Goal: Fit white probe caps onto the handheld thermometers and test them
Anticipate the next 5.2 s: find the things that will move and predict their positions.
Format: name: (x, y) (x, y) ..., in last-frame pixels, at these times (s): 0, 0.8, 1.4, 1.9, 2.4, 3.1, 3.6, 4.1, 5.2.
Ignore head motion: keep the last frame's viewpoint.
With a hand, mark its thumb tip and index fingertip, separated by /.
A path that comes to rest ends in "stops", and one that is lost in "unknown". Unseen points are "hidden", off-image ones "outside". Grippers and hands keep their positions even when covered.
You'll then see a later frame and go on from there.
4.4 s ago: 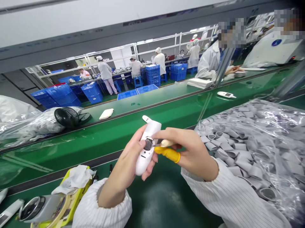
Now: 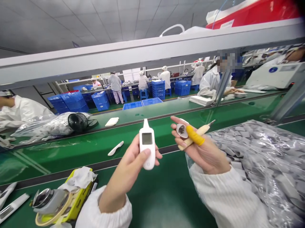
white handheld thermometer: (147, 144) (162, 152) (164, 151) (165, 151) (163, 151) (155, 143) (150, 145) (149, 149) (156, 148)
cream-handled pry tool: (196, 134) (187, 140) (187, 147) (189, 141) (185, 140) (174, 133) (165, 145) (165, 147) (167, 145)
white probe cap: (182, 130) (169, 138) (169, 137) (170, 137) (168, 138) (158, 132) (150, 130) (154, 134) (158, 135)
silver coin battery: hidden hidden hidden hidden hidden hidden (149, 144) (148, 147) (156, 150)
left hand: (153, 145)/(154, 136) (168, 158)/(157, 135) (170, 159)/(157, 135) (172, 160)/(163, 158) (169, 158)/(160, 161) (161, 146)/(155, 138) (149, 139)/(153, 143) (149, 141)/(154, 146) (156, 155)/(152, 131)
right hand: (186, 124)/(175, 118) (163, 139)/(163, 132) (164, 138)/(161, 131) (164, 137)/(163, 132) (162, 137)/(162, 134) (166, 135)/(172, 134) (164, 145)/(166, 149) (156, 146)/(161, 149) (150, 152)/(157, 145)

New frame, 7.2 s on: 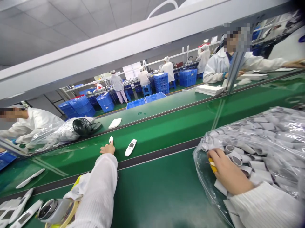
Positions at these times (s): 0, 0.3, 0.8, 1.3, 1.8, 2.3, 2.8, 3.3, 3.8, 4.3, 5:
white handheld thermometer: (111, 140) (115, 136) (122, 138) (146, 168) (165, 170) (162, 171) (168, 175) (166, 171) (164, 169) (158, 161) (148, 161)
cream-handled pry tool: hidden hidden (204, 144) (204, 148) (195, 154) (195, 158) (199, 156) (196, 158) (194, 156) (196, 153) (174, 161)
white probe cap: hidden hidden (190, 134) (181, 139) (172, 146) (172, 146) (174, 146) (172, 149) (171, 147) (165, 141) (151, 137)
left hand: (115, 139)/(111, 139) (118, 133)/(117, 133) (113, 130)/(120, 126) (159, 160)/(160, 141) (178, 171)/(158, 139) (177, 172)/(160, 140) (172, 170)/(174, 148) (176, 170)/(165, 174) (174, 169)/(164, 174) (168, 162)/(160, 164) (150, 151)/(158, 155)
right hand: (219, 164)/(207, 159) (216, 163)/(201, 148) (190, 133)/(188, 129) (185, 132)/(179, 130) (170, 146)/(167, 139) (166, 148)/(163, 141) (173, 144)/(167, 139) (170, 147)/(165, 141) (169, 146)/(165, 141) (168, 147)/(174, 133) (164, 159)/(169, 166)

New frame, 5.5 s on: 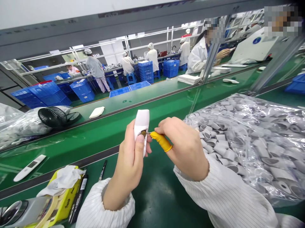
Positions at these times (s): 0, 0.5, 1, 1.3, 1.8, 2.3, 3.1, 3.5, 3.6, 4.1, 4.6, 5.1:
white handheld thermometer: (142, 132) (145, 144) (145, 139) (144, 136) (145, 136) (141, 139) (144, 143) (131, 126) (124, 124) (113, 133) (59, 158) (59, 158)
cream-handled pry tool: (152, 134) (165, 153) (178, 164) (171, 150) (165, 137) (182, 145) (169, 151) (172, 153) (174, 153) (205, 128) (166, 140) (164, 135)
white probe cap: (142, 117) (152, 123) (147, 120) (145, 120) (145, 119) (142, 119) (145, 121) (135, 113) (130, 114) (114, 129) (66, 151) (66, 151)
silver coin battery: (143, 134) (146, 139) (151, 139) (147, 142) (147, 139) (141, 140) (146, 141) hidden hidden hidden hidden hidden
left hand: (141, 131)/(146, 125) (146, 137)/(153, 124) (148, 142)/(145, 118) (150, 144)/(141, 116) (149, 143)/(143, 116) (146, 142)/(143, 120) (150, 145)/(148, 118) (137, 131)/(125, 108) (129, 128)/(118, 113) (120, 133)/(114, 129) (151, 142)/(159, 142) (157, 146)/(169, 147)
right hand: (159, 129)/(159, 139) (154, 136)/(143, 139) (156, 144)/(149, 145) (144, 145)/(150, 141) (140, 148)/(147, 128) (194, 153)/(178, 141) (216, 151)/(213, 149) (223, 157)/(186, 145) (240, 157)/(195, 147) (224, 118)/(187, 136) (175, 107)/(171, 136) (155, 143)/(167, 140)

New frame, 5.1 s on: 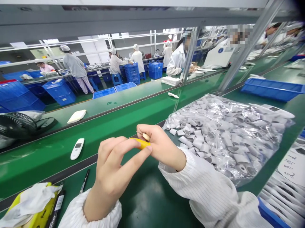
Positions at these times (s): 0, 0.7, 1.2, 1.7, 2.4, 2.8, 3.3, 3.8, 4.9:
cream-handled pry tool: (145, 136) (153, 133) (145, 138) (155, 127) (165, 129) (154, 134) (142, 138) (160, 127) (140, 138)
left hand: (138, 148)/(149, 149) (140, 146)/(147, 148) (135, 141)/(138, 144) (144, 146)/(150, 143) (155, 156)/(155, 141) (143, 146)/(148, 146) (126, 136)/(130, 139) (153, 152)/(153, 131) (126, 138)/(131, 138)
right hand: (137, 145)/(148, 142) (140, 131)/(151, 134) (141, 136)/(145, 136) (141, 128)/(149, 125) (147, 122)/(147, 118) (144, 130)/(135, 125) (133, 136)/(127, 132) (146, 124)/(142, 119) (132, 133)/(129, 135)

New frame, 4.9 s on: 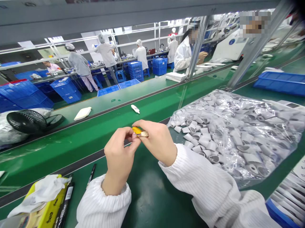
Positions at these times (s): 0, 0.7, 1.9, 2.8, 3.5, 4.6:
white handheld thermometer: (135, 109) (135, 109) (135, 109) (104, 121) (113, 113) (132, 144)
cream-handled pry tool: (144, 134) (162, 120) (160, 116) (187, 119) (178, 129) (174, 113)
left hand: (131, 134)/(136, 135) (161, 152)/(162, 132) (163, 155)/(173, 133) (106, 118)/(102, 116) (115, 114)/(114, 115) (135, 143)/(135, 117)
right hand: (136, 130)/(133, 131) (149, 118)/(146, 109) (145, 117)/(149, 116) (184, 119)/(188, 125) (177, 129)/(173, 126) (160, 102)/(155, 97)

